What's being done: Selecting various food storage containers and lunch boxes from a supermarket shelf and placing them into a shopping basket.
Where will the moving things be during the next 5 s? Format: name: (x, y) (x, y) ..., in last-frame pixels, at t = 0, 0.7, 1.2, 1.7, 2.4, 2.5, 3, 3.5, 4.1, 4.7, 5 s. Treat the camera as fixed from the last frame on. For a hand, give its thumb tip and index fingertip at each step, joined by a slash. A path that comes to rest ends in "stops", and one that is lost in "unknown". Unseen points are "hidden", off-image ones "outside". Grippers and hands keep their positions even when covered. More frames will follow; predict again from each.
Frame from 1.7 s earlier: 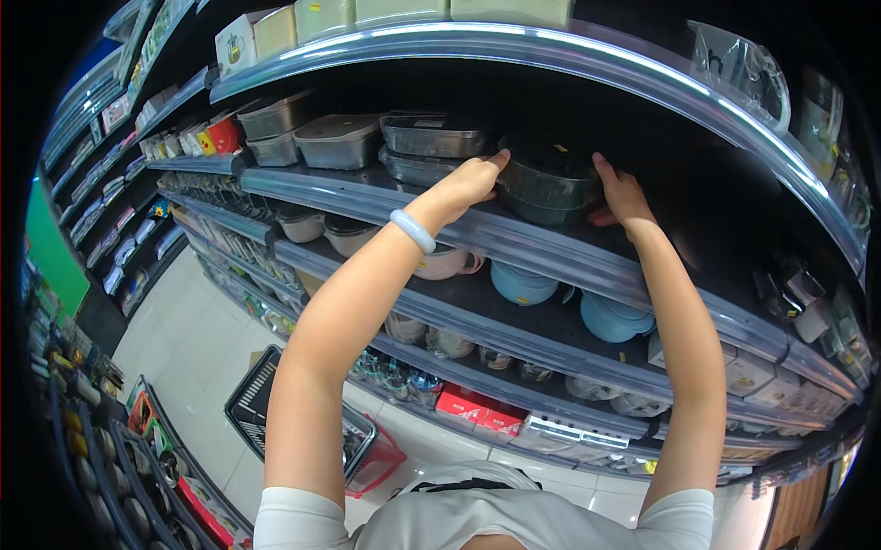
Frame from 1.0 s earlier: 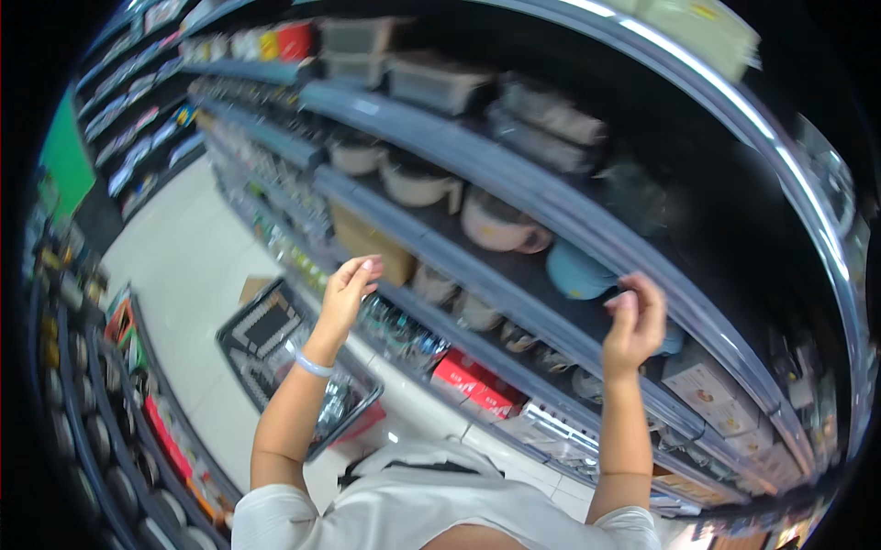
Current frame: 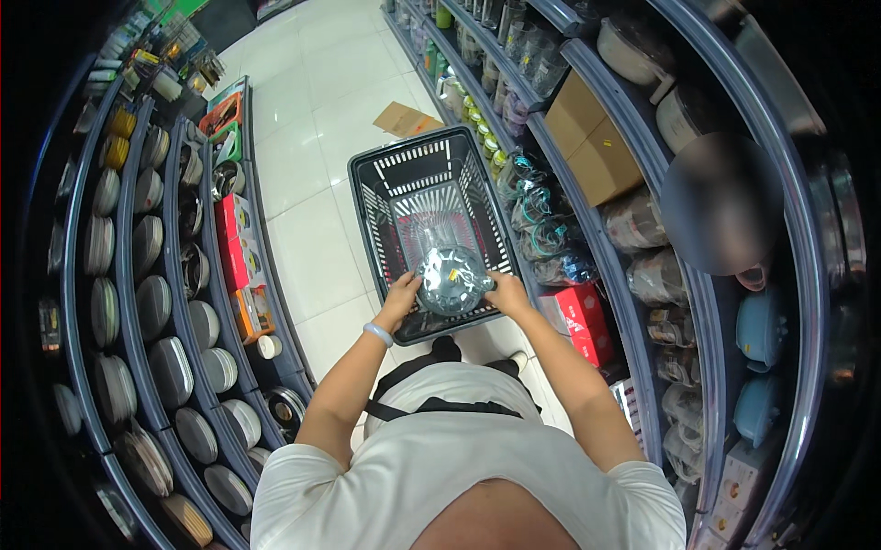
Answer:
dark green round lunch box in plastic wrap: (452, 279) (761, 306) hidden (866, 329) hidden hidden hidden hidden hidden hidden hidden
olive green round lunch box with spoked lid: hidden (455, 282) (455, 282) (455, 282) (455, 282) (455, 282) (455, 282) (449, 288) (449, 280) (521, 256) (688, 338)
left hand: (419, 276)/(420, 270) (729, 357)/(755, 230) unknown
right hand: (488, 295)/(488, 274) (759, 375)/(783, 355) unknown

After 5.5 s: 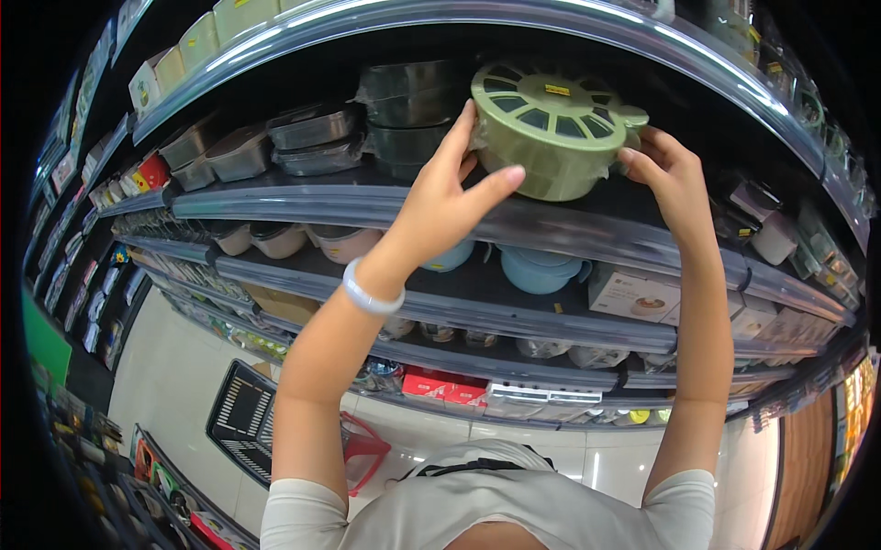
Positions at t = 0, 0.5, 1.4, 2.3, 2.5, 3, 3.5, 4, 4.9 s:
olive green round lunch box with spoked lid: (549, 129) (547, 149) (541, 153) stops
mint rectangular lunch box with clear lid: (297, 458) (297, 458) (297, 458) (297, 458) (297, 458) (324, 464) (328, 459) (256, 437) (491, 318)
left hand: (516, 180)/(477, 110) (525, 168)/(502, 121) (489, 170)/(475, 138) (326, 473)/(323, 470) (315, 477)/(316, 476) (332, 478)/(337, 489) (327, 474)/(331, 492) (254, 464)/(238, 467) (415, 415)/(370, 324)
right hand: (623, 157)/(623, 136) (604, 159)/(600, 146) (611, 159)/(612, 139) (339, 447)/(332, 435) (323, 465)/(319, 456) (339, 452)/(339, 437) (330, 450)/(347, 432) (274, 424)/(288, 410) (578, 331)/(620, 277)

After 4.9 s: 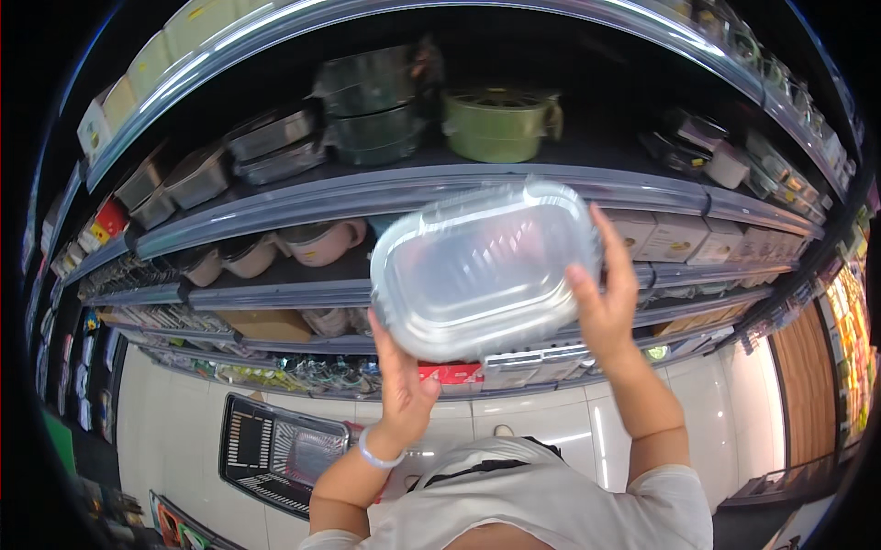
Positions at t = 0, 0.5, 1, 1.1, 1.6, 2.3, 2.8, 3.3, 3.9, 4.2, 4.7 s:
olive green round lunch box with spoked lid: (497, 124) (497, 124) (497, 124) (497, 124) (497, 124) (499, 123) (481, 121) (480, 120) (477, 119) (478, 118) (470, 114)
mint rectangular lunch box with clear lid: (486, 269) (608, 115) (591, 115) (592, 116) (580, 132) (593, 128) (595, 121) (593, 120) (589, 116) stops
left hand: (435, 382)/(367, 308) (625, 230)/(579, 152) (607, 190)/(577, 143) (606, 191)/(574, 146) (600, 190)/(568, 148) (524, 115)/(511, 86) (504, 112)/(490, 97) (491, 113)/(484, 95) (483, 114)/(477, 96) (482, 115)/(477, 97) (534, 119)/(525, 83)
right hand: (566, 267)/(591, 213) (646, 82)/(639, 81) (603, 62)/(611, 80) (596, 66)/(608, 81) (594, 90)/(606, 96) (587, 140)/(591, 101) (570, 131)/(593, 99) (559, 132)/(584, 110) (542, 119)/(572, 102) (535, 117)/(562, 108) (597, 148)/(599, 97)

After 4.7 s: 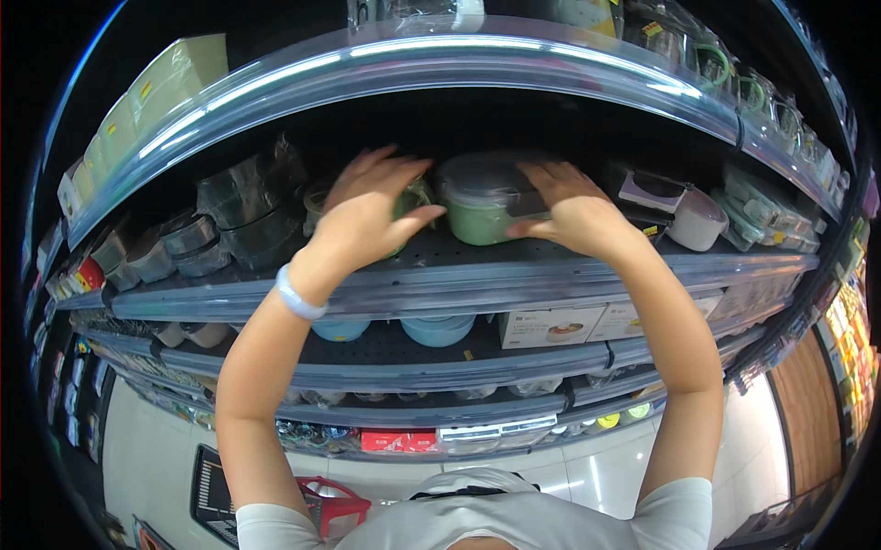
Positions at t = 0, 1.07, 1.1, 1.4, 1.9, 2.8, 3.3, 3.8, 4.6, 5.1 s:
mint rectangular lunch box with clear lid: (504, 197) (517, 199) (517, 198) (516, 200) (521, 202) (523, 203) (516, 193) stops
white soup mug with pink lid: (697, 220) (697, 220) (697, 220) (697, 220) (697, 220) (697, 220) (697, 220) (684, 213) (691, 214) (685, 206)
left hand: (434, 208)/(426, 163) (544, 212)/(534, 162) (545, 211)/(536, 162) (540, 216)/(538, 166) (519, 220)/(532, 168) (604, 218)/(586, 172) (589, 220)/(578, 194) (581, 216)/(577, 190) (569, 200)/(568, 190) (566, 202)/(569, 188)
right hand: (522, 230)/(527, 163) (612, 217)/(609, 198) (614, 217)/(611, 198) (623, 219)/(622, 201) (617, 221)/(617, 204) (670, 218)/(678, 216) (665, 227)/(668, 213) (724, 230)/(727, 219) (714, 231)/(715, 232) (701, 226)/(702, 231)

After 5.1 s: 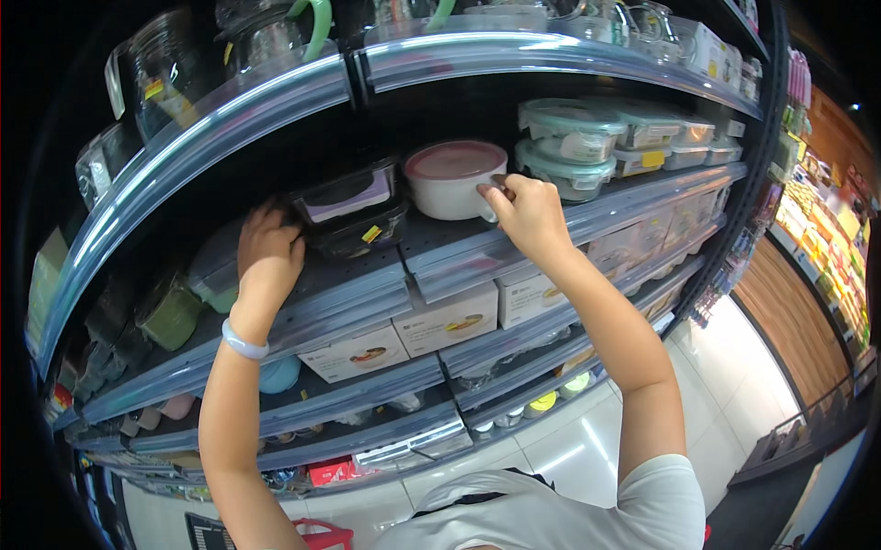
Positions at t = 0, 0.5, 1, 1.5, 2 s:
left hand: (298, 242)/(300, 226) (295, 245)/(297, 227) (295, 246)/(297, 229) (306, 260)/(300, 238) (417, 483)/(414, 480)
right hand: (492, 193)/(506, 196) (584, 171)/(613, 156) (585, 175)/(610, 162) (599, 187)/(621, 164) (438, 413)/(433, 402)

